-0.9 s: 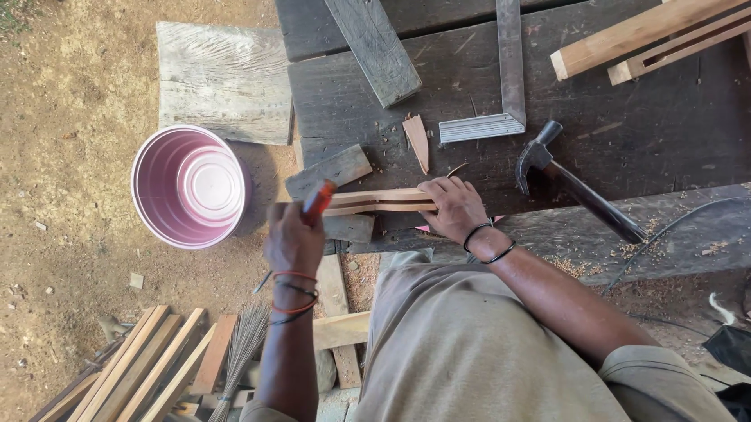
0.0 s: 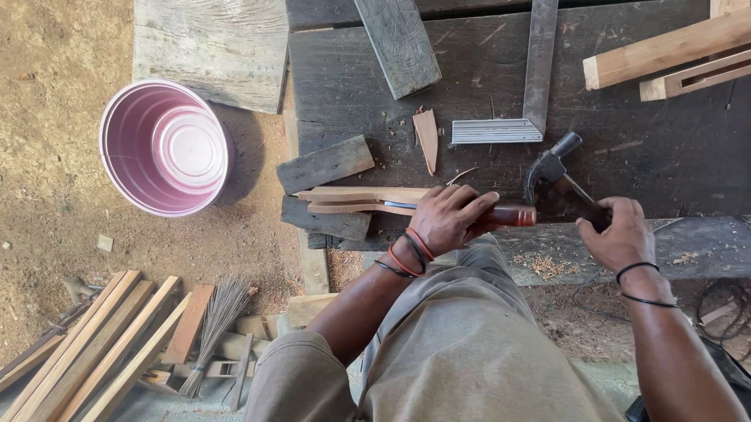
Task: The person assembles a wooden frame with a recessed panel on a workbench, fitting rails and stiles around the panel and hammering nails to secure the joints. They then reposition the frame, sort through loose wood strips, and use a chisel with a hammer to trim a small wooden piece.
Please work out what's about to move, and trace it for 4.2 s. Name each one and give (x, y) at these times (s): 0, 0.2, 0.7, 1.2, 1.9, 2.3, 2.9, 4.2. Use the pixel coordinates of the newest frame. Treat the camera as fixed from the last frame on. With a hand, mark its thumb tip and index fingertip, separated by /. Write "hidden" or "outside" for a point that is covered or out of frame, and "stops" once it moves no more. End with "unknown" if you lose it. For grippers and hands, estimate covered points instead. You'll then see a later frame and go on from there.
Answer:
claw hammer: (571, 190) (571, 191) (594, 246) (568, 265) (543, 254) (556, 252) (533, 255) (530, 247)
right hand: (582, 221)/(603, 205) (583, 227)/(607, 213) (586, 264)/(570, 263) (564, 292)/(549, 283) (535, 281)/(524, 277) (537, 277)/(525, 273) (538, 277)/(520, 279) (529, 271)/(518, 271)

